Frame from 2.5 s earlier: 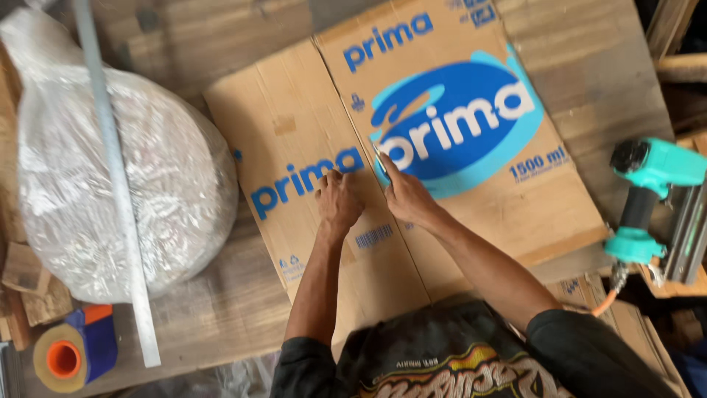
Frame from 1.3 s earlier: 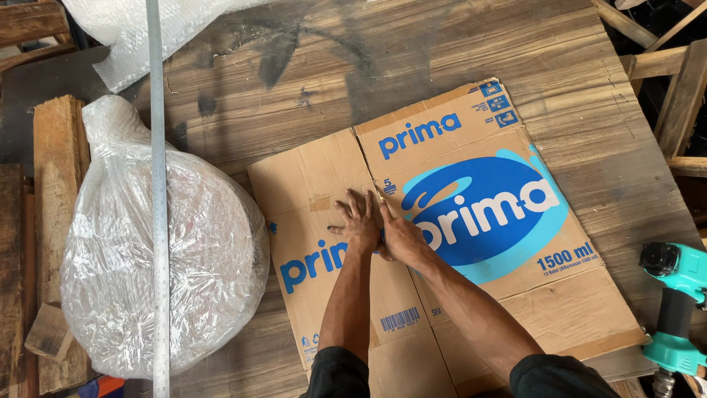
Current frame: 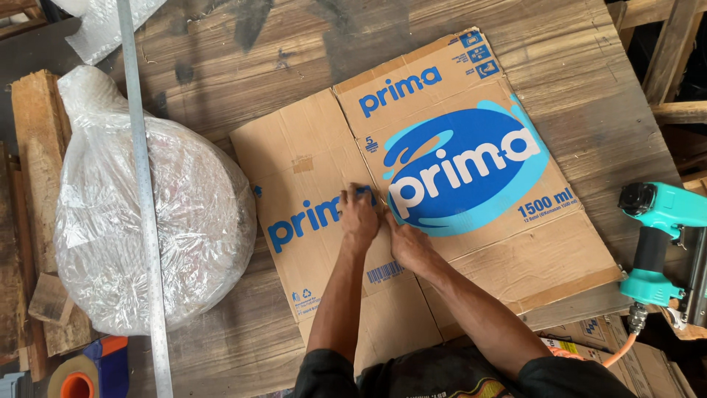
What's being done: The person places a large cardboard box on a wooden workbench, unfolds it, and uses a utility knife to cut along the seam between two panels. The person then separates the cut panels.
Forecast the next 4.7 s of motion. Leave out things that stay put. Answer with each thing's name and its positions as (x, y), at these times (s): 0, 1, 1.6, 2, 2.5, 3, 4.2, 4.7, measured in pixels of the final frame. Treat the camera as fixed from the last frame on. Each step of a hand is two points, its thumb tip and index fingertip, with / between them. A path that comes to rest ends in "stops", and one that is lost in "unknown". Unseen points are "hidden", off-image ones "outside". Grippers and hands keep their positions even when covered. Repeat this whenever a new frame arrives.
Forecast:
yellow utility knife: (387, 209) (398, 237) (406, 254) (409, 261) (417, 277) (423, 293) (363, 150) (360, 148)
left hand: (368, 207)/(369, 195) (374, 231)/(368, 193) (387, 233)/(367, 193) (386, 248)/(383, 225) (391, 280)/(389, 231) (401, 287)/(387, 230) (360, 192)/(360, 160) (374, 212)/(359, 152)
right hand: (398, 235)/(386, 211) (413, 271)/(399, 244) (422, 295)/(408, 264) (421, 296)/(412, 277) (433, 312)/(419, 284) (446, 334)/(427, 301) (381, 186)/(367, 158) (376, 186)/(361, 156)

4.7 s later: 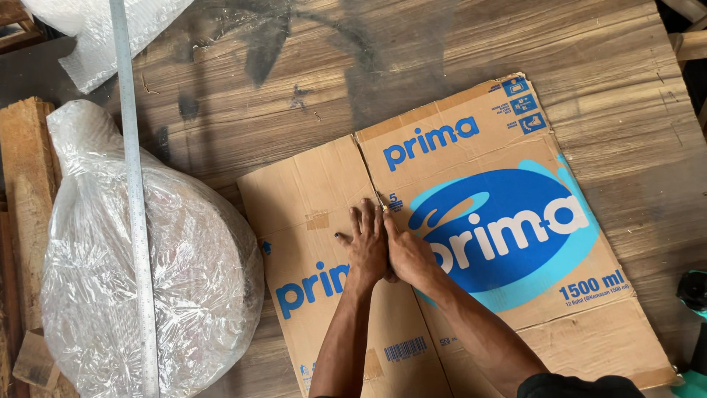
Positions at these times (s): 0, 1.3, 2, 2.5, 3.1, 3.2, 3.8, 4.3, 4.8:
flattened Prima cardboard box: (431, 256) (434, 262) (435, 265) (440, 278) (428, 242) (428, 240) (426, 240) (425, 239) (438, 258)
yellow utility knife: (382, 205) (404, 269) (414, 293) (421, 310) (414, 276) (412, 278) (428, 317) (437, 343) (470, 325)
left hand: (395, 278)/(380, 209) (386, 278)/(386, 265) (411, 337)/(401, 278) (400, 328)/(408, 284) (419, 308)/(399, 258) (417, 306)/(397, 256) (421, 308)/(396, 256) (424, 310)/(395, 254) (440, 353)/(412, 287)
right hand: (398, 250)/(383, 213) (416, 300)/(405, 270) (428, 334)/(415, 301) (436, 351)/(423, 316) (430, 314)/(414, 283) (427, 312)/(414, 282) (446, 357)/(429, 321) (460, 391)/(438, 351) (479, 361)/(476, 319)

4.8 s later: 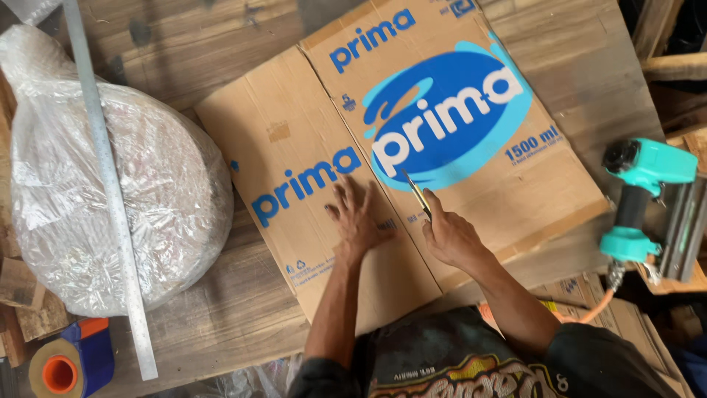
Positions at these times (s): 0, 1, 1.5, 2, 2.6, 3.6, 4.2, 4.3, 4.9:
flattened Prima cardboard box: (392, 151) (391, 143) (383, 140) (378, 140) (381, 143) (377, 134) (382, 141) stops
yellow utility knife: (420, 198) (349, 103) (365, 117) (335, 107) (331, 106) (334, 106) (341, 118) (339, 116) (350, 132)
left hand: (400, 238)/(371, 182) (327, 125)/(326, 80) (326, 126)/(311, 92) (326, 126)/(312, 99) (318, 100)/(315, 95) (311, 86)/(313, 91) (322, 101)/(316, 94) (326, 120)/(315, 95) (329, 127)/(316, 97)
right hand: (429, 225)/(425, 194) (357, 127)/(355, 98) (372, 137)/(369, 114) (346, 129)/(342, 107) (345, 134)/(340, 106) (350, 130)/(342, 106) (361, 142)/(350, 119) (358, 142)/(348, 119) (368, 158)/(356, 135)

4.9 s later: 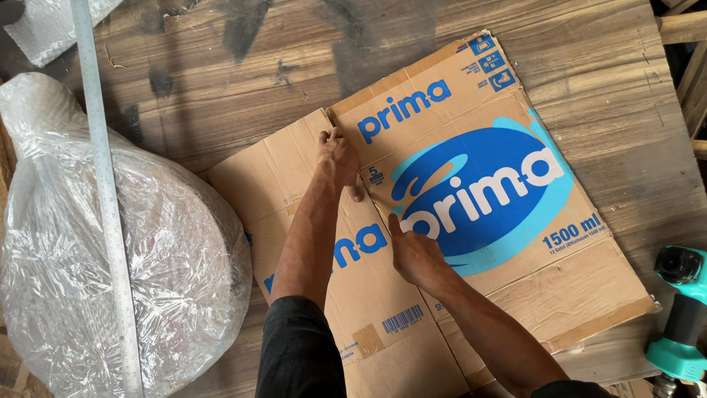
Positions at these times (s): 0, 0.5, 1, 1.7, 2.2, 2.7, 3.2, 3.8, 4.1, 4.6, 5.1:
yellow utility knife: (384, 218) (392, 202) (371, 190) (367, 184) (376, 194) (378, 198) (384, 198) (379, 202) stops
left hand: (358, 202)/(345, 166) (355, 201)/(343, 169) (343, 184)/(346, 170) (349, 200)/(348, 168) (351, 201)/(349, 168) (350, 194)/(349, 167) (351, 169)/(348, 161) (356, 164)/(353, 164) (357, 163)/(354, 162) (358, 156)/(359, 156) (354, 157)/(356, 157)
right hand: (404, 251)/(391, 220) (402, 227)/(395, 210) (386, 213)/(384, 200) (386, 208)/(382, 193) (395, 217)/(392, 203) (401, 223)/(395, 202) (405, 227)/(401, 203) (392, 229)/(394, 217) (391, 228)/(394, 217) stops

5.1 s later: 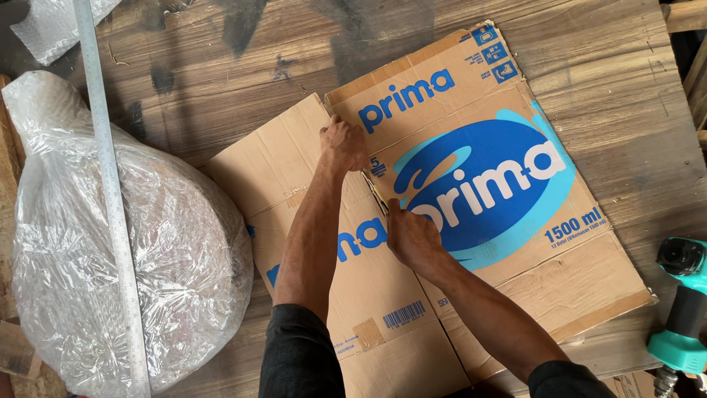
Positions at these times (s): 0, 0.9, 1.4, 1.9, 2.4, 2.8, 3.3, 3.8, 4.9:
yellow utility knife: (378, 196) (376, 193) (374, 184) (372, 180) (378, 194) (389, 190) (373, 185) (374, 191) (375, 181)
left hand: (355, 152)/(358, 152) (357, 150)/(361, 152) (357, 154)/(359, 155) (361, 155)/(357, 153) (350, 154)/(354, 146) (354, 152)/(352, 149) (371, 138)/(351, 143) (357, 141)/(345, 143) (356, 150)/(348, 141)
right hand: (389, 220)/(390, 212) (389, 218)/(385, 200) (390, 211)/(384, 191) (387, 205)/(382, 187) (392, 215)/(391, 195) (397, 210)/(399, 211) (385, 202)/(384, 193) (396, 215)/(393, 211) (392, 208)/(393, 204)

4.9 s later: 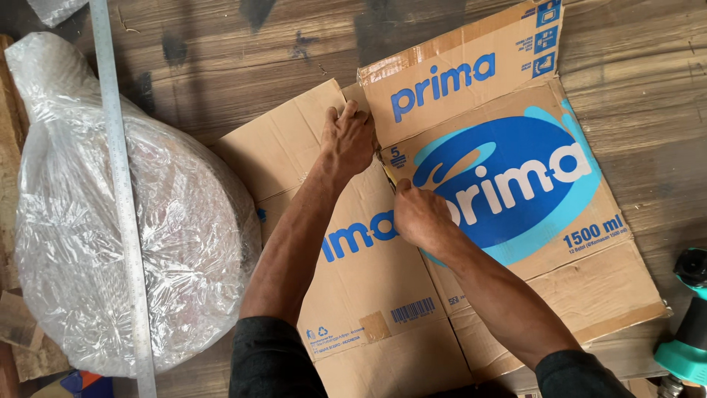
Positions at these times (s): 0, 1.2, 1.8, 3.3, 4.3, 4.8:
yellow utility knife: (391, 175) (394, 190) (392, 187) (395, 195) (395, 187) (394, 185)
left hand: (373, 140)/(365, 131) (384, 156)/(371, 132) (387, 148)/(370, 134) (384, 156)/(372, 135) (394, 144)/(377, 132) (389, 150)/(374, 134)
right hand: (407, 203)/(408, 199) (405, 221)/(407, 208) (397, 218)/(399, 206) (403, 224)/(405, 215) (404, 213)/(404, 202) (404, 204)/(415, 199)

